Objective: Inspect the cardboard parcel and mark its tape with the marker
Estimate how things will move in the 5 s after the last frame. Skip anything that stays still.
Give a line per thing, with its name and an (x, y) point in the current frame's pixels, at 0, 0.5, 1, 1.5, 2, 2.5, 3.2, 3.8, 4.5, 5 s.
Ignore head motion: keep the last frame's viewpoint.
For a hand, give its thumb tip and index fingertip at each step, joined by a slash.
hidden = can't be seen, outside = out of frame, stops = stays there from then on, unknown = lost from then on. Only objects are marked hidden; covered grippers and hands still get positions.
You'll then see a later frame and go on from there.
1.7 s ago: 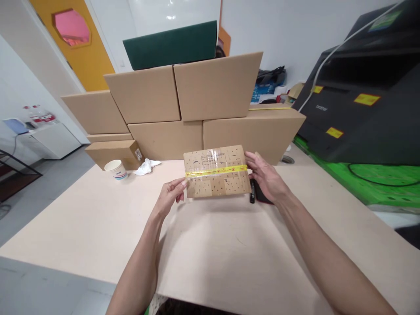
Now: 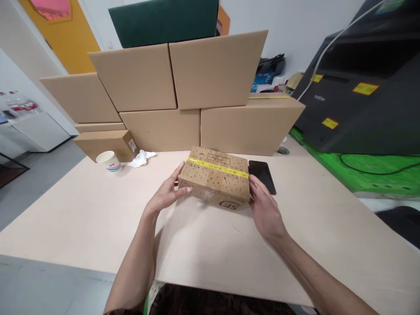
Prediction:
cardboard parcel with yellow tape: (216, 178) (214, 179) (220, 179) (215, 181) (218, 170) (207, 175) (207, 173) (213, 175) (220, 175) (225, 182)
left hand: (192, 188)/(186, 163) (181, 171)/(182, 183) (193, 176)/(196, 168) (181, 170)/(185, 176) (182, 173)/(188, 162) (185, 176)/(175, 155) (170, 167)/(179, 163) (167, 165)/(177, 178) (188, 187)/(183, 160) (197, 194)/(190, 172)
right hand: (256, 185)/(249, 174) (246, 205)/(257, 177) (257, 186)/(253, 177) (256, 188)/(248, 177) (254, 181)/(245, 180) (243, 191)/(235, 185) (260, 183)/(247, 175) (256, 182)/(250, 181) (258, 183)/(252, 180) (260, 181)/(253, 179)

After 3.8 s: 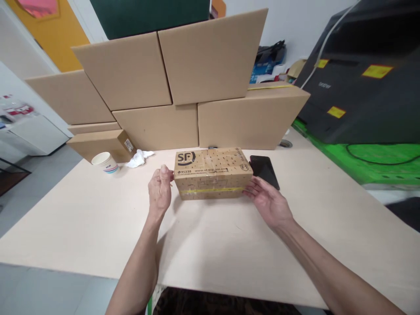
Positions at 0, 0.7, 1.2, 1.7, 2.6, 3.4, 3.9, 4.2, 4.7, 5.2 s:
cardboard parcel with yellow tape: (213, 173) (220, 172) (225, 180) (213, 168) (208, 160) (202, 172) (202, 175) (206, 177) (207, 176) (215, 182)
black marker: (252, 172) (252, 172) (252, 172) (252, 172) (252, 172) (252, 172) (246, 176) (249, 176) (282, 167) (270, 177)
left hand: (163, 165)/(175, 177) (186, 188)/(180, 158) (196, 194)/(188, 172) (179, 173)/(172, 155) (182, 171)/(181, 168) (171, 166)/(179, 176) (172, 167)/(177, 181) (176, 171)/(175, 175) (212, 196)/(205, 173) (211, 206)/(207, 175)
right hand: (258, 179)/(252, 178) (260, 179)/(254, 176) (262, 177)/(254, 175) (266, 184)/(252, 168) (250, 188)/(240, 176) (254, 180)/(249, 173) (246, 182)/(243, 186) (248, 176)/(245, 175) (287, 161)/(289, 162) (265, 169)/(265, 170)

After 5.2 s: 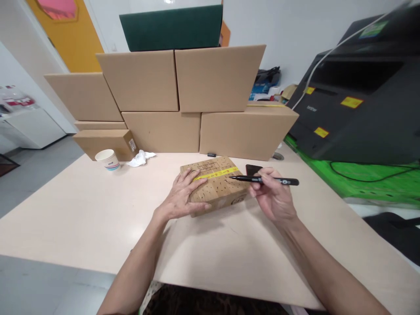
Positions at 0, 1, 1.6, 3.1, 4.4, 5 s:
cardboard parcel with yellow tape: (214, 185) (210, 184) (211, 184) (215, 184) (199, 184) (199, 184)
black marker: (264, 179) (240, 177) (240, 183) (245, 240) stops
black smartphone with red edge: (254, 172) (254, 172) (254, 172) (256, 177) (219, 183) (221, 189)
left hand: (209, 206)/(207, 178) (212, 208)/(200, 170) (212, 207)/(200, 170) (211, 204)/(202, 169) (227, 207)/(222, 187) (227, 207)/(217, 188)
right hand: (260, 174)/(260, 175) (223, 172)/(227, 182) (224, 175)/(226, 185) (247, 180)/(263, 171) (226, 185)/(228, 171) (228, 188)/(229, 179)

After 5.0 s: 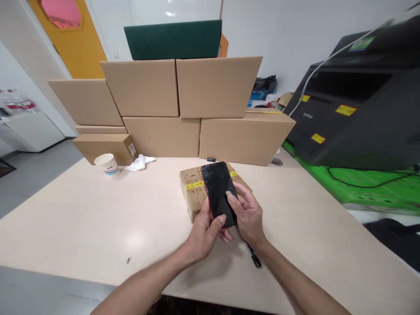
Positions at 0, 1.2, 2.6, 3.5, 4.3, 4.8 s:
cardboard parcel with yellow tape: (198, 188) (198, 188) (198, 188) (198, 188) (208, 182) (210, 178)
black smartphone with red edge: (221, 194) (231, 191) (259, 190) (256, 186) (261, 190) (261, 190)
left hand: (228, 214)/(217, 193) (228, 213)/(215, 189) (233, 226)/(227, 197) (235, 229)/(231, 197) (186, 178)/(182, 171) (173, 173)/(174, 169)
right hand: (228, 194)/(229, 184) (242, 190)/(243, 180) (264, 192)/(266, 191) (252, 195)/(265, 188) (243, 180)/(233, 176) (246, 185)/(235, 178)

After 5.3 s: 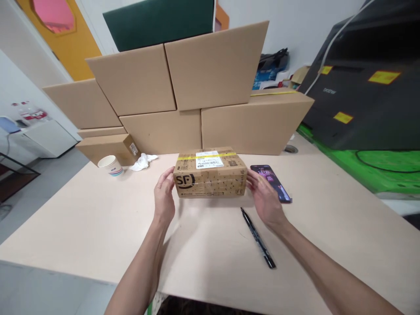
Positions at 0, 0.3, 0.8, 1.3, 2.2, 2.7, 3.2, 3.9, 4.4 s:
cardboard parcel with yellow tape: (210, 173) (208, 175) (218, 166) (210, 166) (217, 174) (216, 171) (220, 165) (218, 165) (227, 182)
left hand: (174, 175)/(176, 169) (183, 175)/(178, 177) (190, 188)/(186, 170) (177, 173)/(181, 175) (175, 182)/(175, 163) (170, 174)/(175, 164) (192, 185)/(182, 164) (183, 180)/(178, 162) (200, 193)/(197, 172)
right hand: (257, 180)/(246, 170) (250, 181)/(242, 174) (252, 178)/(246, 171) (263, 184)/(243, 171) (264, 177)/(242, 168) (272, 172)/(253, 167) (262, 175)/(249, 170) (264, 172)/(244, 174) (251, 176)/(238, 175)

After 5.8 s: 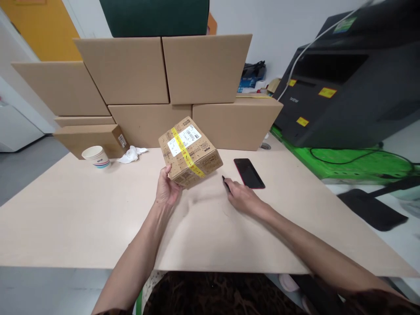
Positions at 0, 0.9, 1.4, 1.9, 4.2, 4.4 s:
cardboard parcel with yellow tape: (190, 153) (213, 157) (213, 177) (210, 189) (231, 183) (232, 190)
black marker: (227, 186) hidden hidden (238, 171) hidden hidden
left hand: (171, 165)/(176, 161) (191, 189)/(180, 155) (171, 162)/(179, 161) (186, 169)/(182, 165) (208, 185)/(192, 164) (204, 184)/(214, 184)
right hand: (230, 195)/(223, 185) (235, 166)/(224, 162) (241, 166)/(223, 168) (230, 173)/(220, 161) unknown

